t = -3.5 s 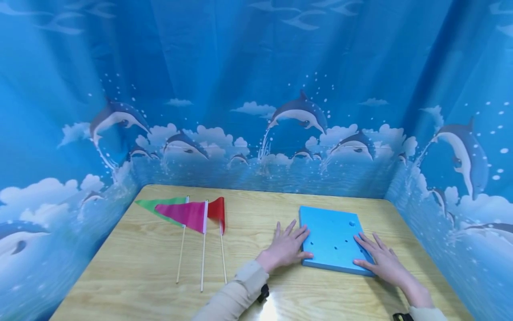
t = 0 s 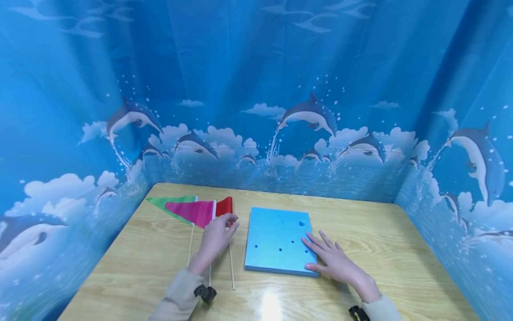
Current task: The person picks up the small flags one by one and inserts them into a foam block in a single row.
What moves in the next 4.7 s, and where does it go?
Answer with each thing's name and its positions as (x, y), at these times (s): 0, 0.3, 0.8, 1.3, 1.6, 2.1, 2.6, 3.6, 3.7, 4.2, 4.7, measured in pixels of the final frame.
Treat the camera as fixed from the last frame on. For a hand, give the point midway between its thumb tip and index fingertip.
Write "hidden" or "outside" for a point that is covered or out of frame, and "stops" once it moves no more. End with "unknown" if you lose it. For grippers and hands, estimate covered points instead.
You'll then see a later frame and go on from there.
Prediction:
small red flag: (226, 209) (226, 211) (224, 211) (227, 209) (228, 192) (247, 168) (286, 170) (308, 191) stops
left hand: (238, 223) (230, 234) (228, 246) (229, 234) (235, 218) (259, 201) (297, 203) (313, 222) (313, 222) (313, 222) (305, 217)

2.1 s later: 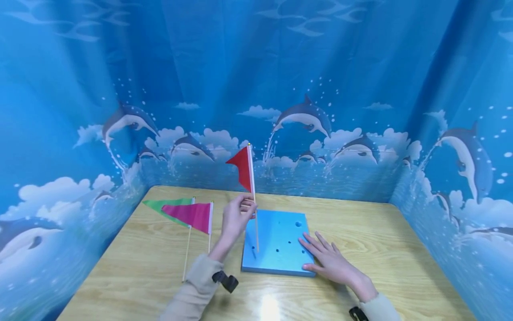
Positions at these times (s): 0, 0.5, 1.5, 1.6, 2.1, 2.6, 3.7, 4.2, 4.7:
small red flag: (244, 169) (282, 170) (304, 192) stops
left hand: (255, 202) (293, 204) (309, 222) (309, 222) (310, 222) (301, 217) (217, 213) (207, 232) (208, 243)

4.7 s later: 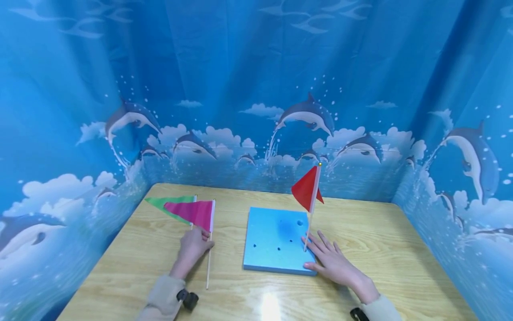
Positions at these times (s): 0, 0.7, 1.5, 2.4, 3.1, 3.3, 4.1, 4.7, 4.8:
small pink flag: (196, 213) (198, 213) (216, 195) (261, 169) (277, 177) (279, 180) (281, 185) stops
left hand: (209, 241) (207, 241) (218, 224) (266, 202) (281, 211) (282, 214) (284, 217) (267, 211) (260, 209)

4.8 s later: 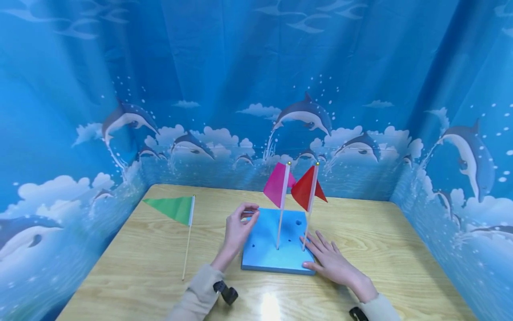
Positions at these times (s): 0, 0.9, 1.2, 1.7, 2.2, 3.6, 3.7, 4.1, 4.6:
small green flag: (176, 208) (176, 208) (176, 207) (174, 209) (172, 211) (239, 167) (242, 169) (244, 174) (249, 182)
left hand: (258, 209) (191, 219) (187, 230) (186, 238) (188, 239) (249, 207) (250, 209) (251, 213) (253, 219)

